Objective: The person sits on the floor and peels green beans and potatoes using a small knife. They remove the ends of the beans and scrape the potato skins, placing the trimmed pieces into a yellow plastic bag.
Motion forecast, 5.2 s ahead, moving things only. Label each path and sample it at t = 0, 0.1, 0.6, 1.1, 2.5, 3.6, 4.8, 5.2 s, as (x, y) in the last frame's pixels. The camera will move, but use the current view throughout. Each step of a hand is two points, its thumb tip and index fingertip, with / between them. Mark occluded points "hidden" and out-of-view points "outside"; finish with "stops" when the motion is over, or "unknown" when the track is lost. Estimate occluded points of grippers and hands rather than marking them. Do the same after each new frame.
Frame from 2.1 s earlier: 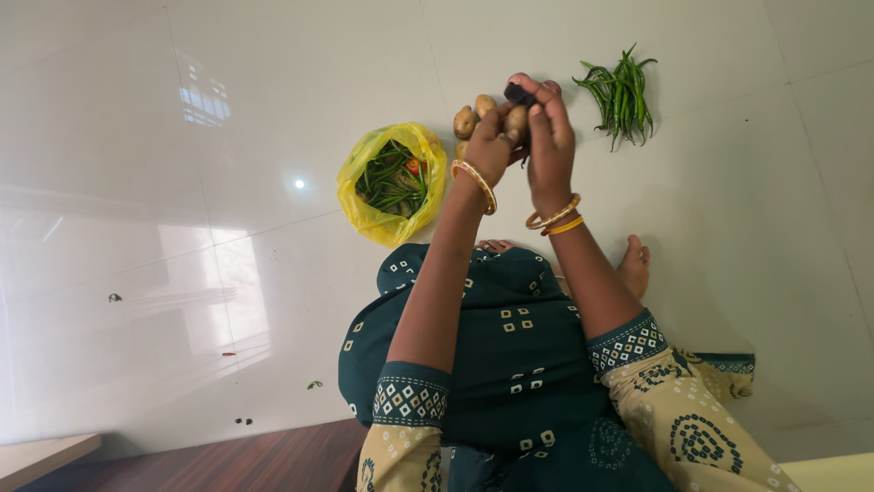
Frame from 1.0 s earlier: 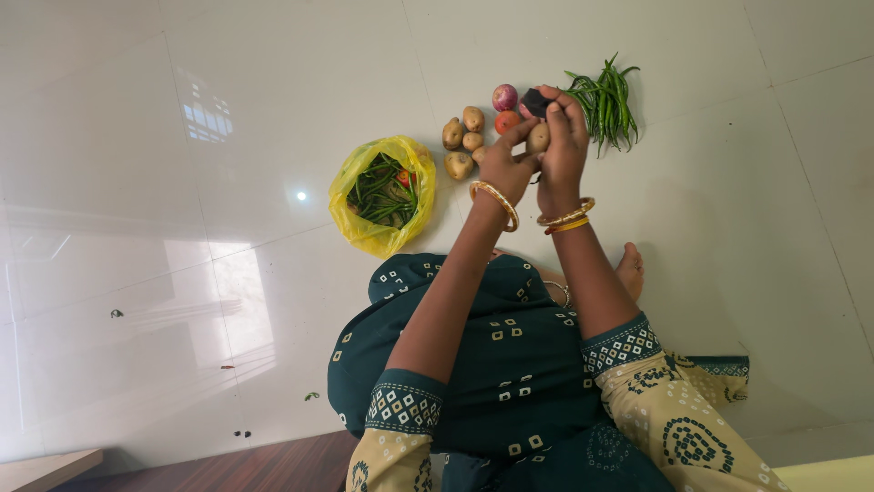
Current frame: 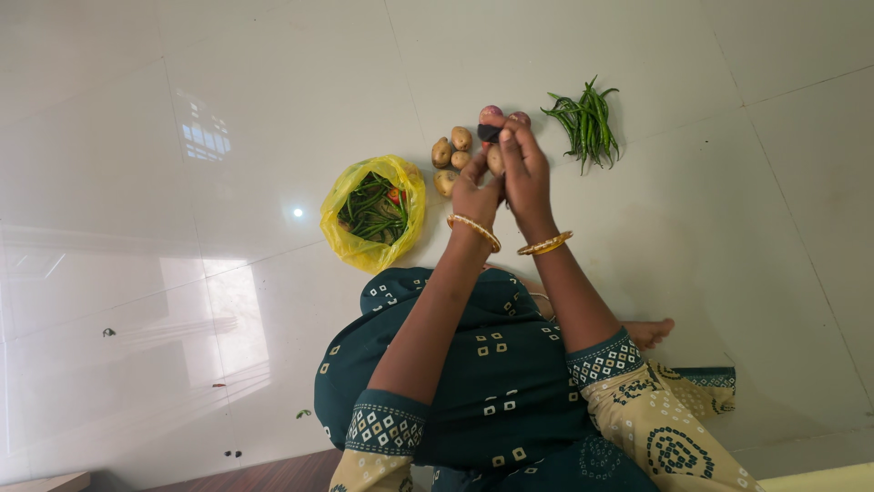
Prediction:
small brown potato: (496, 160) (508, 164) (505, 162) hidden (503, 139) hidden (519, 127) (526, 132)
black cloth: (490, 135) (500, 135) (497, 137) hidden (518, 125) (514, 167) (526, 163) (536, 163)
left hand: (503, 172)/(492, 149) (512, 181)/(501, 156) (509, 173)/(503, 150) (484, 161)/(472, 140) (513, 156)/(500, 122) (504, 162)/(505, 133) (529, 146)/(500, 117) (532, 144)/(509, 120)
right hand: (507, 131)/(490, 124) (518, 124)/(499, 123) (512, 135)/(500, 127) (483, 151)/(473, 139) (531, 129)/(520, 125) (519, 136)/(509, 127) (538, 150)/(532, 100) (517, 161)/(539, 115)

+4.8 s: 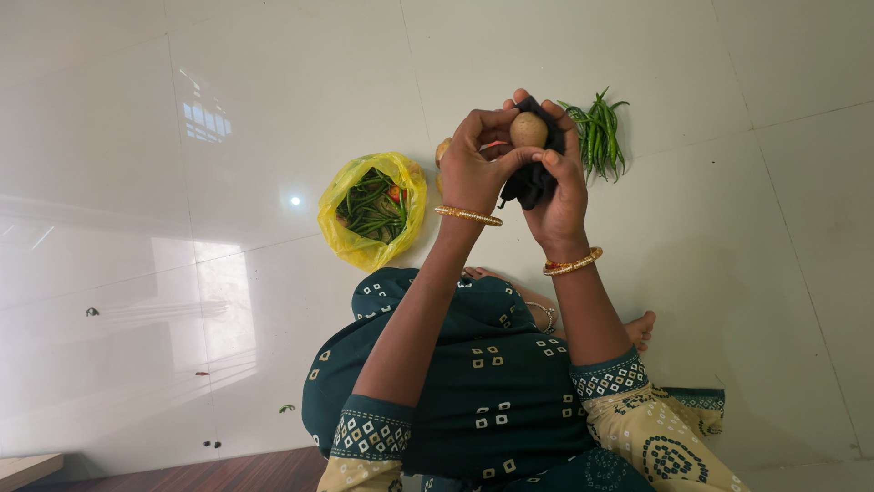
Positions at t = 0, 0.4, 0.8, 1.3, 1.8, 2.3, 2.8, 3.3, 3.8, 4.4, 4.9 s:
small brown potato: (529, 131) (536, 136) (553, 134) (544, 139) (546, 141) (544, 142) (545, 143) (531, 145) (540, 138) (531, 131) (530, 143)
black cloth: (534, 167) (543, 167) (556, 167) (556, 162) (561, 161) (561, 162) (564, 162) (551, 157) (561, 154) (549, 150) (545, 155)
left hand: (537, 150)/(510, 120) (541, 148)/(519, 123) (534, 134)/(533, 113) (537, 141)/(530, 118) (530, 137)/(524, 116) (532, 141)/(525, 118) (522, 139)/(520, 120) (527, 142)/(522, 122) (539, 149)/(525, 118) (544, 147)/(522, 112) (537, 151)/(522, 127)
right hand: (547, 154)/(543, 105) (525, 164)/(550, 119) (543, 161)/(570, 113) (534, 163)/(557, 129) (536, 165)/(559, 128) (537, 166)/(556, 134) (539, 168)/(554, 138) (531, 159)/(530, 134) (537, 160)/(542, 113) (531, 156)/(541, 97) (519, 174)/(532, 95)

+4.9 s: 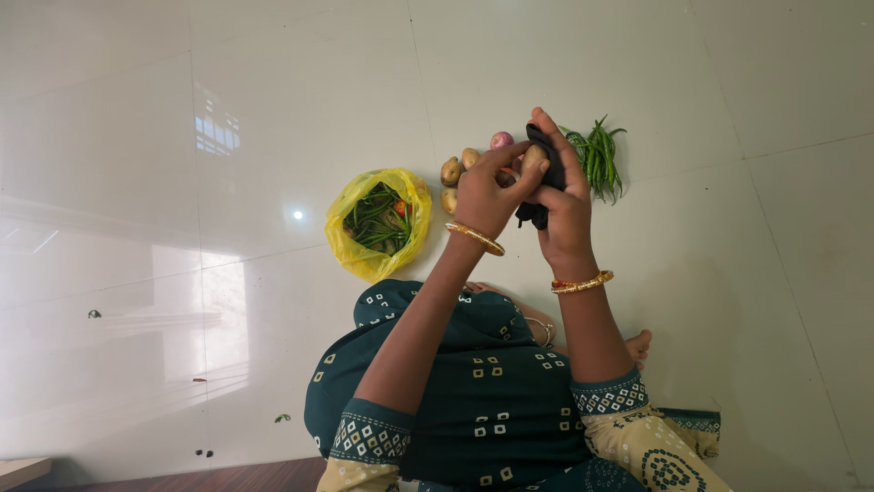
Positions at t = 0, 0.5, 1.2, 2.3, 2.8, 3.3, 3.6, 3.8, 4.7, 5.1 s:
small brown potato: (535, 160) (533, 162) (521, 163) (508, 153) (518, 151) (516, 158) (507, 159) (515, 160) (514, 165) (497, 164)
black cloth: (550, 172) (546, 169) (539, 170) (533, 172) (536, 169) (535, 167) (525, 167) (530, 170) (532, 172) (515, 175)
left hand: (542, 168)/(528, 145) (538, 179)/(524, 141) (526, 177)/(514, 142) (517, 168)/(512, 126) (525, 172)/(515, 129) (523, 174)/(516, 137) (514, 175)/(509, 139) (514, 176)/(514, 139) (512, 183)/(515, 147) (504, 180)/(501, 149)
right hand: (525, 189)/(539, 115) (528, 190)/(537, 118) (531, 183)/(525, 125) (533, 184)/(521, 132) (533, 182)/(532, 126) (535, 177)/(528, 125) (529, 179)/(519, 132) (523, 180)/(522, 131) (524, 186)/(523, 129) (517, 184)/(510, 133)

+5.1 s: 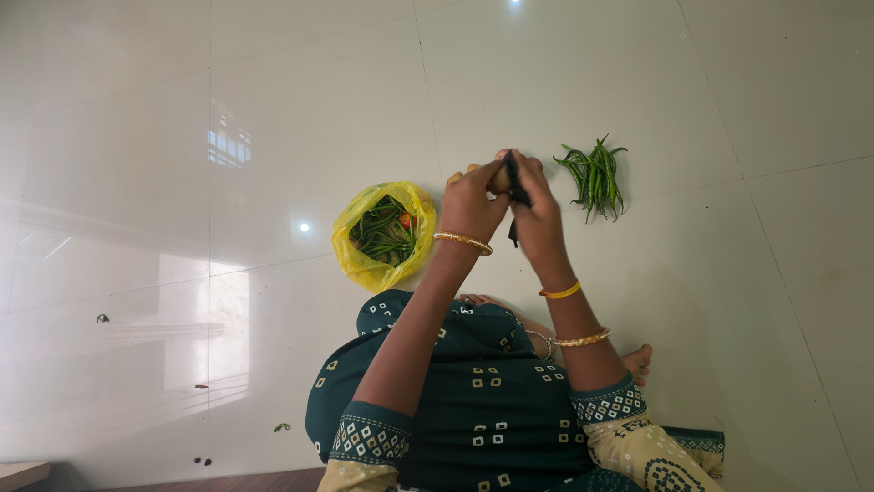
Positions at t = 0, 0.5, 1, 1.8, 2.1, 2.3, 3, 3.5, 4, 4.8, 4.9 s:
small brown potato: (500, 179) (511, 179) (521, 179) (513, 181) (509, 182) (507, 184) (501, 192) (517, 179) (495, 169) (485, 171) (489, 172)
black cloth: (518, 190) (509, 183) (538, 183) (501, 182) (525, 182) (496, 185) (509, 184) (534, 185) (504, 176) (516, 179) (518, 179)
left hand: (506, 195)/(504, 165) (506, 189)/(505, 171) (529, 195)/(517, 168) (505, 189)/(495, 179) (514, 197)/(505, 171) (495, 189)/(484, 183) (507, 199)/(496, 195) (521, 189)/(510, 167) (503, 182)/(492, 156) (495, 182)/(484, 151) (488, 177)/(486, 150)
right hand: (519, 198)/(513, 150) (524, 202)/(504, 158) (543, 192)/(530, 150) (523, 200)/(497, 159) (527, 196)/(518, 148) (516, 207)/(496, 159) (520, 199)/(503, 160) (523, 194)/(520, 150) (515, 201)/(513, 143) (513, 199)/(488, 162) (503, 200)/(480, 170)

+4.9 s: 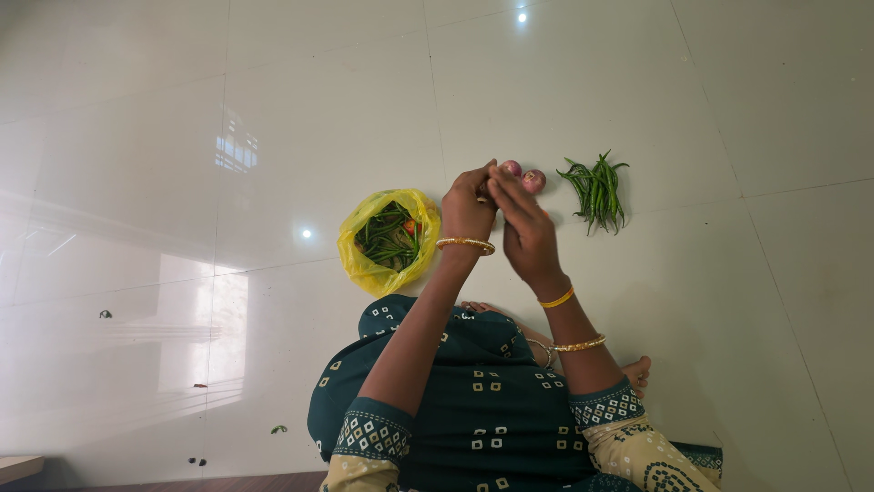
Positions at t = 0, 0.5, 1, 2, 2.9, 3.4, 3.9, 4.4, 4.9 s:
small brown potato: (496, 182) (517, 184) (507, 185) (515, 185) (514, 191) (499, 184) (502, 186) (506, 187) (516, 195)
black cloth: (524, 189) (532, 191) (523, 196) (531, 200) (523, 189) (513, 192) (496, 185) (523, 194) (533, 203)
left hand: (495, 187)/(494, 161) (523, 200)/(510, 158) (508, 197)/(480, 135) (514, 206)/(507, 162) (520, 206)/(509, 170) (505, 196)/(497, 165) (505, 197)/(500, 185) (513, 200)/(506, 171) (519, 207)/(511, 175)
right hand: (509, 210)/(488, 180) (538, 205)/(530, 154) (531, 202)/(520, 162) (527, 208)/(527, 166) (534, 204)/(523, 162) (525, 206)/(511, 167) (526, 209)/(505, 172) (532, 205)/(517, 166) (530, 211)/(523, 170)

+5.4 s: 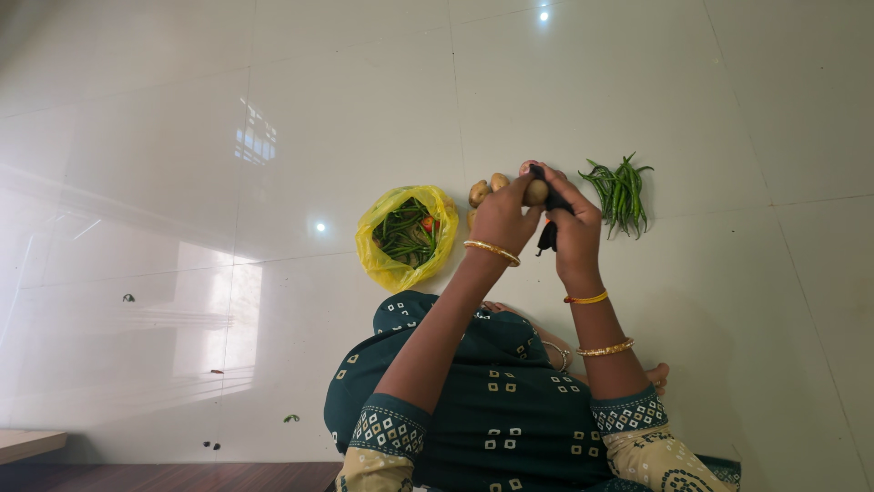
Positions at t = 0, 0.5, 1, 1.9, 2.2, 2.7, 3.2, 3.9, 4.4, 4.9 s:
small brown potato: (535, 193) (535, 195) (535, 193) (535, 189) (554, 189) (549, 187) (546, 185) (558, 177) (557, 185) hidden
black cloth: (553, 202) (549, 200) (550, 203) (556, 202) (568, 205) (565, 201) (559, 206) (569, 200) (566, 190) (546, 203)
left hand: (540, 206)/(532, 181) (540, 204)/(530, 189) (536, 185)/(529, 177) (542, 204)/(533, 171) (557, 208)/(547, 171) (548, 199)/(544, 170) (543, 194)/(541, 171) (549, 192)/(555, 157) (550, 193)/(554, 169) (529, 190)/(533, 154)
right hand: (553, 211)/(544, 168) (555, 211)/(541, 173) (556, 214)/(541, 170) (559, 213)/(549, 171) (560, 210)/(560, 168) (560, 213)/(560, 164) (557, 219)/(554, 166) (564, 208)/(571, 161) (569, 196)/(564, 146) (555, 215)/(543, 165)

